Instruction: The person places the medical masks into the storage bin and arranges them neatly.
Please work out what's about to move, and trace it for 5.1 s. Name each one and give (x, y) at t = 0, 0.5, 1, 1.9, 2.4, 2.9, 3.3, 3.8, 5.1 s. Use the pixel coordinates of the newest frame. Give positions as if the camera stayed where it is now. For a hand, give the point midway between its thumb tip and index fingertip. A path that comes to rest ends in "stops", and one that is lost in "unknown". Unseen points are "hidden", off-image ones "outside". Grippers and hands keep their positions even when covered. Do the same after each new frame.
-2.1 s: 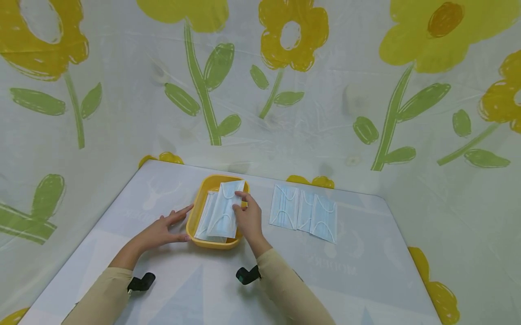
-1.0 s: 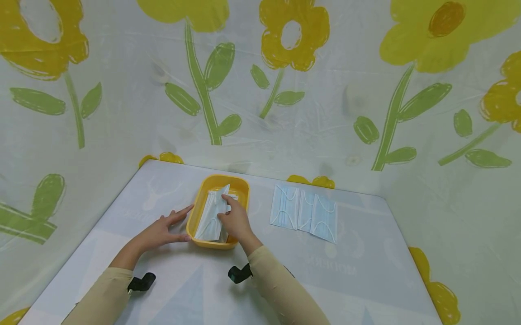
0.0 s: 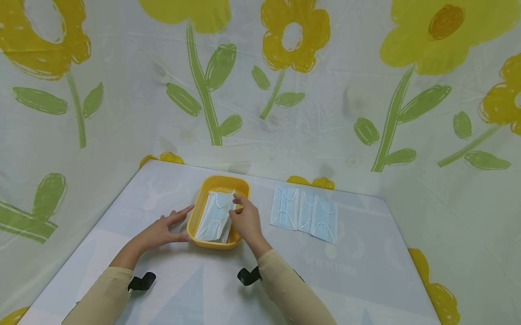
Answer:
light blue medical mask: (217, 216) (220, 217) (230, 217) stops
right hand: (230, 203) (237, 202) (247, 204) (277, 211) (289, 215) (296, 216) (304, 219) (310, 220) (329, 221)

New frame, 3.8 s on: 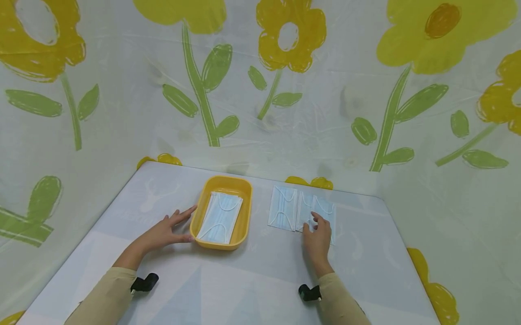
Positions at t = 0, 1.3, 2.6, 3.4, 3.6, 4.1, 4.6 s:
right hand: (308, 220) (327, 221) (333, 223) stops

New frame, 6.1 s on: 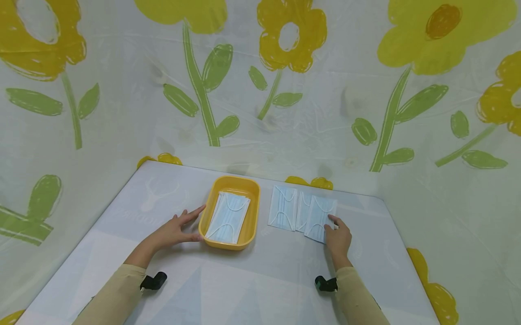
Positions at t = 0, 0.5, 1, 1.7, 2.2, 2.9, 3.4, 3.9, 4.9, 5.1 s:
light blue medical mask: (320, 218) (320, 218) (321, 217) (317, 216) (313, 216) (307, 215) (303, 215) (297, 215) (288, 212) (287, 211)
right hand: (328, 223) (328, 221) (328, 221) (325, 220) (320, 219) (314, 218) (309, 218) (304, 217) (295, 214) (293, 213)

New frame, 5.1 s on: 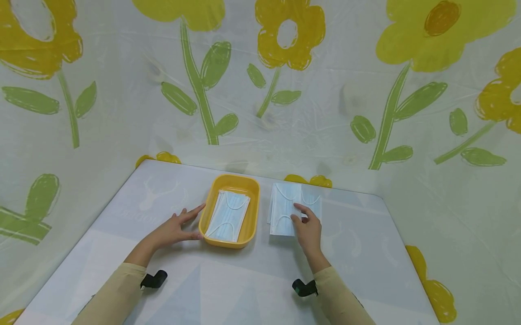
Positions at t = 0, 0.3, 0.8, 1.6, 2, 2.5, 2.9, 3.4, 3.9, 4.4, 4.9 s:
light blue medical mask: (286, 209) (283, 208) (274, 206) (259, 208) (252, 208) (242, 208) (233, 208) (226, 210) (228, 211) (229, 214) (231, 215)
right hand: (293, 211) (289, 209) (280, 207) (262, 208) (254, 208) (245, 206) (234, 206) (226, 209) (226, 211) (234, 210) (239, 210)

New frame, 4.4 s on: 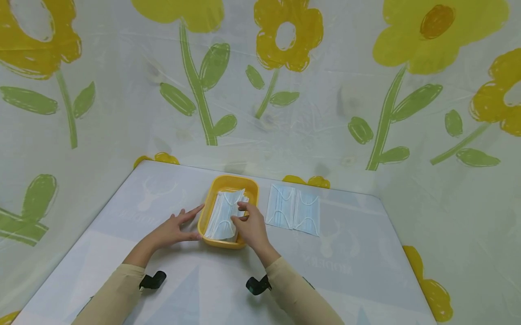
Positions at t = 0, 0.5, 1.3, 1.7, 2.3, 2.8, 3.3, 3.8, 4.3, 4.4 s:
right hand: (232, 211) (238, 211) (244, 212) (248, 211) (254, 211) (257, 212) (265, 214) (272, 216) (278, 217) (279, 217)

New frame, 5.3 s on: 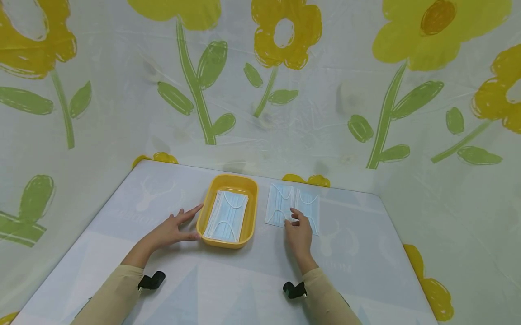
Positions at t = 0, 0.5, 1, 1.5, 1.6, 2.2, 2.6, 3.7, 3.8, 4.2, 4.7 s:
right hand: (288, 216) (294, 217) (301, 216) (305, 215) (306, 215) (315, 213) stops

